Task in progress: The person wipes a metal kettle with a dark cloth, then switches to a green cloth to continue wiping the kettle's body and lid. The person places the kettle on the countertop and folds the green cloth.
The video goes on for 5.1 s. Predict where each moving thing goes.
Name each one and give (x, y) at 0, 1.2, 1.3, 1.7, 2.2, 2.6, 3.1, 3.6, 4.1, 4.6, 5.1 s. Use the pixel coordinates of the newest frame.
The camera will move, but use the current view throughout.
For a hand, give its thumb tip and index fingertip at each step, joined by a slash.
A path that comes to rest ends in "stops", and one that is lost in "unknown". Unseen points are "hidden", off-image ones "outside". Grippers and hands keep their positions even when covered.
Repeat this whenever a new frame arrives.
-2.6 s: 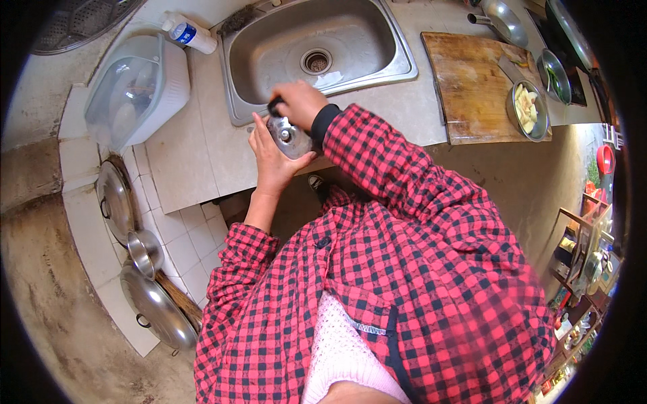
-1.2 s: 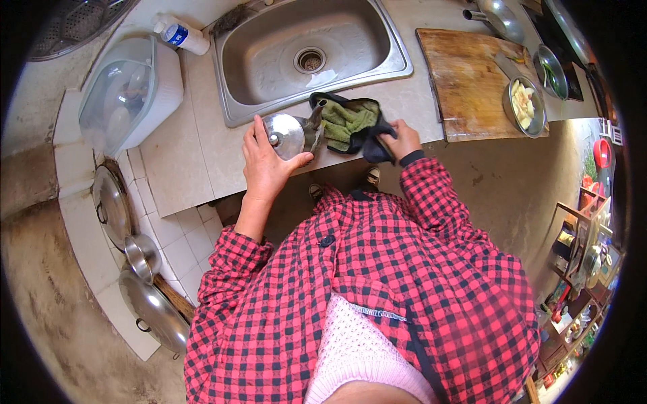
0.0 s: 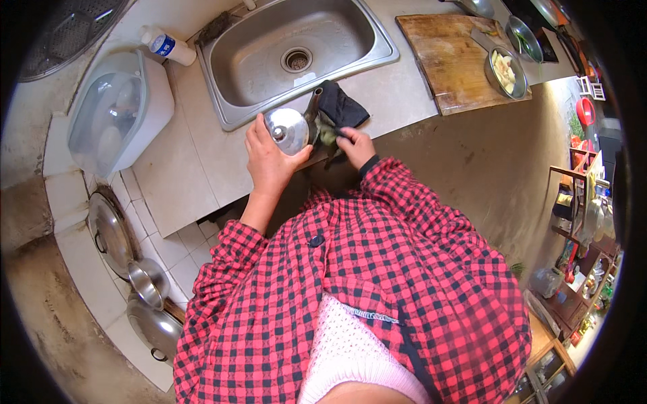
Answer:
stainless steel kettle: (289, 131) (287, 134) (287, 134) (290, 133) (292, 133) (292, 131) (297, 130) (297, 129) (302, 129) (303, 130) (297, 135)
green and black cloth: (337, 113) (338, 107) (332, 107) (328, 104) (316, 100) (323, 111) (320, 101) (327, 116) (341, 124) (320, 109) (340, 113)
left hand: (306, 146)/(260, 114) (303, 149)/(258, 117) (305, 150)/(259, 117) (307, 148)/(261, 116) (311, 148)/(266, 116) (311, 146)/(265, 115) (317, 145)/(271, 112) (317, 152)/(274, 112) (322, 153)/(273, 113) (331, 145)/(282, 101) (450, 206)/(490, 201)
right hand: (337, 144)/(331, 136) (308, 132)/(315, 114) (297, 132)/(307, 109) (305, 112)/(309, 105) (299, 118)/(307, 109) (308, 108)/(316, 107) (308, 106)/(317, 100) (315, 133)/(327, 119) (340, 105)/(344, 101) (324, 103)/(331, 93) (384, 38)/(392, 9)

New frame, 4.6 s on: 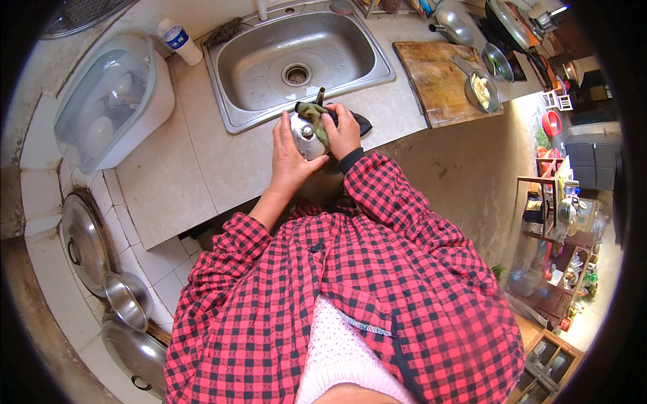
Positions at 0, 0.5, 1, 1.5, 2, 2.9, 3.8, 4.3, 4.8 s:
stainless steel kettle: (307, 135) (307, 136) (307, 136) (315, 128) (311, 126) (293, 140) stops
green and black cloth: (320, 119) (339, 123) (339, 123) (341, 126) (337, 122) (339, 109) (325, 124) (314, 109) (319, 113)
left hand: (325, 156)/(283, 110) (448, 199)/(483, 189) (407, 217)/(446, 190) (332, 148)/(291, 102) (327, 148)/(293, 105) (306, 164)/(264, 119) (307, 169)/(262, 126) stops
right hand: (320, 116)/(327, 107) (377, 60)/(387, 34) (376, 75)/(375, 72) (340, 127)/(345, 123) (329, 120)/(334, 102) (353, 82)/(332, 84) (302, 123)/(296, 117) (278, 111)/(282, 90) (283, 102)/(284, 97)

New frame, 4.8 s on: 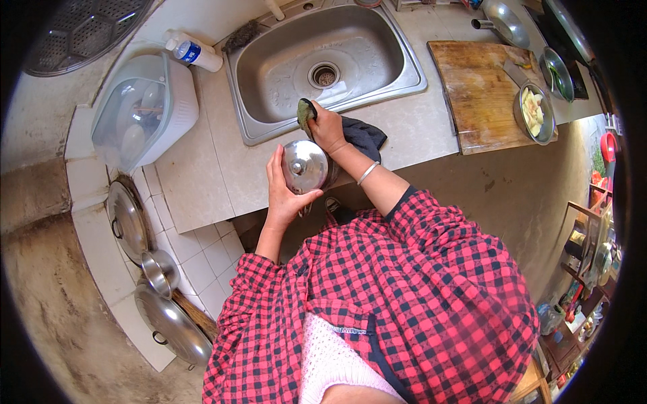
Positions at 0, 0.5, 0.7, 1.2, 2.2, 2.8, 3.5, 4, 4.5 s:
stainless steel kettle: (306, 166) (308, 166) (308, 166) (306, 164) (292, 164) (286, 165) (292, 161) (320, 149) (334, 139)
green and black cloth: (342, 128) (340, 116) (341, 114) (342, 136) (335, 136) (320, 130) (338, 144) (353, 131) (360, 120)
left hand: (321, 192)/(278, 145) (321, 194)/(280, 145) (321, 193)/(279, 145) (320, 188)/(277, 143) (309, 184)/(268, 143) (297, 185)/(256, 149) (309, 175)/(263, 148) (335, 179)/(288, 151) (343, 162)/(318, 107)
right hand: (305, 115)/(307, 108) (346, 90)/(328, 92) (340, 101)/(326, 101) (316, 135)/(310, 121) (317, 147)/(316, 145) (317, 140)/(311, 137) (328, 168)/(331, 171) (356, 130)/(340, 121) (353, 121)/(343, 110)

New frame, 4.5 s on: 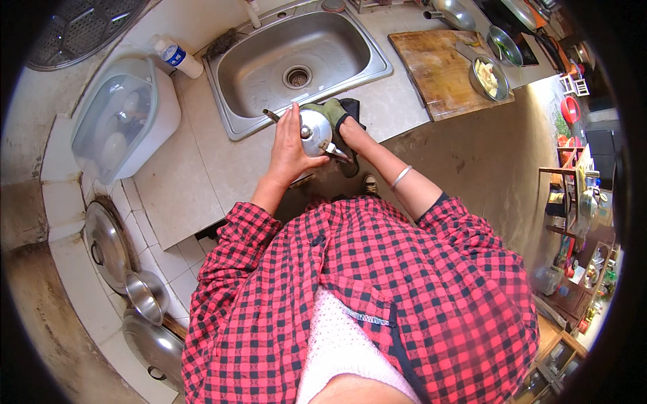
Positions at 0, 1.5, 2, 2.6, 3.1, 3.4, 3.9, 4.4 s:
stainless steel kettle: (311, 133) (290, 158) (261, 171) (269, 161) (288, 152) (293, 148) stops
green and black cloth: (337, 116) (313, 127) (289, 143) (338, 127) (333, 145) (336, 149) (335, 140) (336, 157)
left hand: (323, 159)/(294, 103) (306, 172)/(263, 137) (281, 183)/(239, 148) (286, 179)/(246, 139) (300, 167)/(279, 128) (306, 159)/(282, 125) (305, 157)/(280, 124) (304, 155)/(277, 125)
right hand: (329, 117)/(319, 107) (305, 123)/(308, 121) (274, 147)/(270, 139) (338, 115)/(325, 123) (315, 167)/(316, 140) (317, 164)/(313, 148) (314, 151)/(312, 130) (338, 176)/(335, 161)

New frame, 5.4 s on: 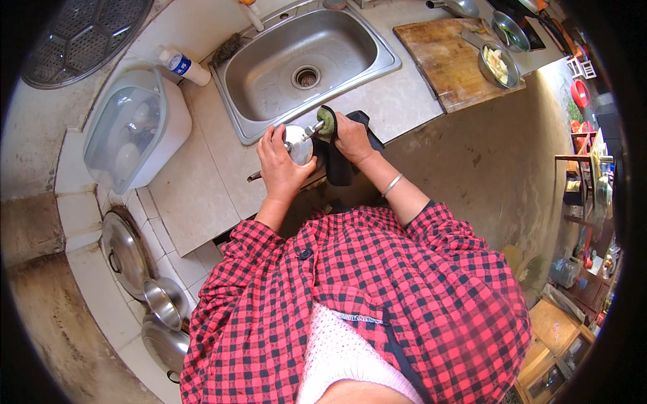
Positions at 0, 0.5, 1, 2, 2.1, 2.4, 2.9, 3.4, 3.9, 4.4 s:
green and black cloth: (335, 140) (341, 139) (336, 146) (335, 125) (329, 134) (319, 138) (318, 137) (316, 139) (311, 145) (309, 149)
right hand: (332, 126)/(329, 117) (329, 146)/(330, 136) (328, 150)/(321, 139) (339, 126)/(333, 118) (331, 139)/(325, 130) (323, 152)/(321, 142) (327, 148)/(323, 139) (326, 150)/(321, 137) (318, 154)/(308, 140) (322, 155)/(312, 145)

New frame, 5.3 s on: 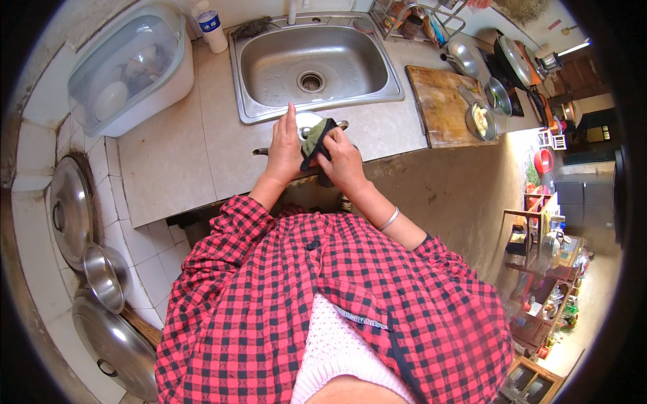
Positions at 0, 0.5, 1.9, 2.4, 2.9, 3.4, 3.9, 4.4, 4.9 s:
green and black cloth: (318, 140) (298, 134) (290, 185) (297, 147) (296, 143) (295, 139) (278, 133) (289, 127) (289, 127)
left hand: (304, 144)/(289, 103) (309, 147)/(280, 102) (269, 182)/(282, 171) (308, 151)/(299, 143) (290, 128)/(277, 119) (270, 105)/(260, 108) (267, 130)/(265, 120) (282, 99)/(274, 104) (278, 99)/(273, 95)
right hand: (315, 154)/(322, 144) (302, 147)/(306, 141) (330, 151)/(320, 138) (306, 128)/(299, 107) (309, 130)/(300, 107) (309, 127)/(302, 101) (306, 127)/(302, 99) (307, 127)/(302, 99) (304, 149)/(299, 97)

